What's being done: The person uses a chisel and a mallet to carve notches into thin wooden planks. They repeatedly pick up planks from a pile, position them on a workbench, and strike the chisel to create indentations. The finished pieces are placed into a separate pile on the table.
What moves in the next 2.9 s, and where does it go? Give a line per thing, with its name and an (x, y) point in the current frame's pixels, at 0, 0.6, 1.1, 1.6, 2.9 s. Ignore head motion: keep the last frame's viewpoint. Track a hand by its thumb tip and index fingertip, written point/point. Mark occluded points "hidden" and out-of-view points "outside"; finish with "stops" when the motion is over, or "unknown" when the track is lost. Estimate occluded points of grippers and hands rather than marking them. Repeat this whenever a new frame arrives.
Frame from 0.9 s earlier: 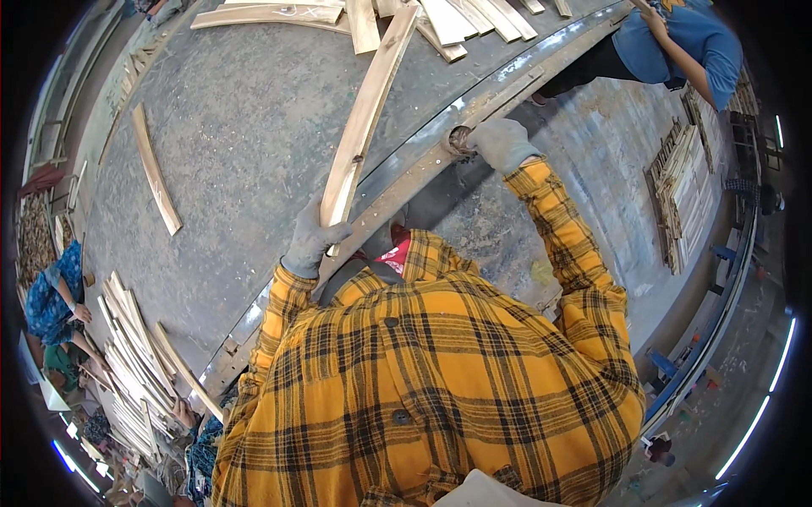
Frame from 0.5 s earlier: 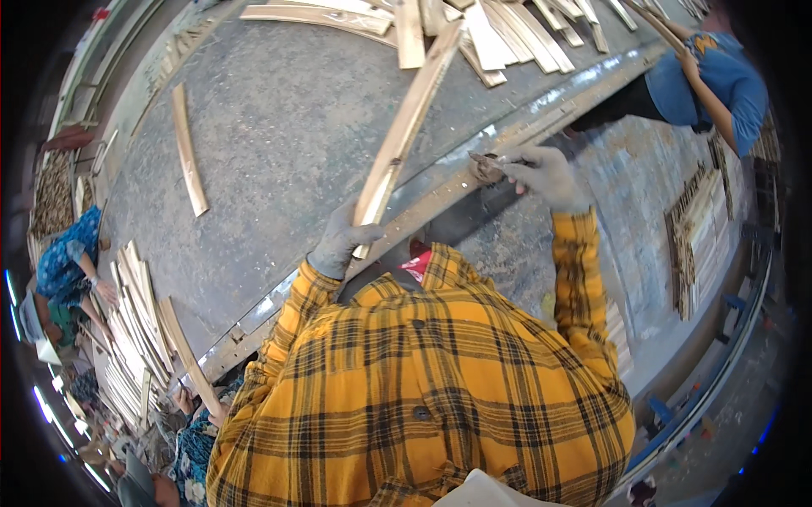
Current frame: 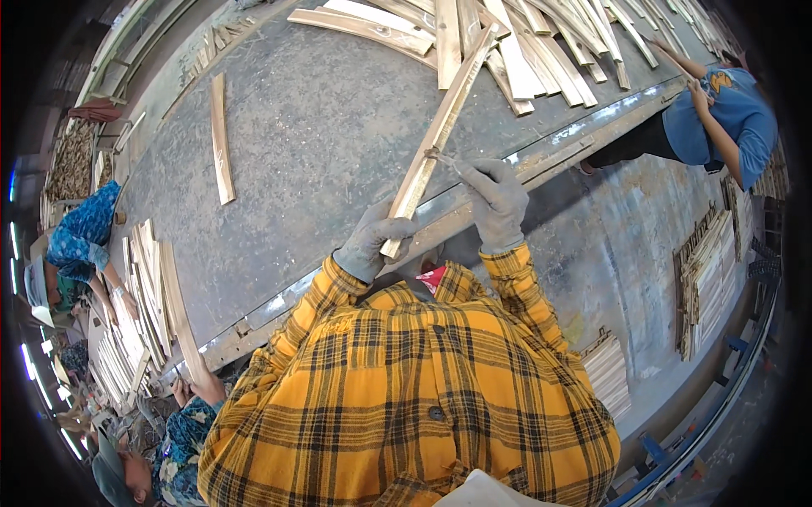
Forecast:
small metal putty knife: (447, 161) (447, 165) (435, 173) (447, 170) (507, 200)
left hand: (407, 228)/(418, 199) (405, 229)/(416, 200) (405, 228)/(412, 200) (409, 237)/(396, 191) (397, 247)/(384, 203)
right hand: (468, 183)/(463, 163) (465, 179)/(464, 165) (456, 187)/(453, 173) (467, 190)/(460, 170) (511, 208)/(512, 204)

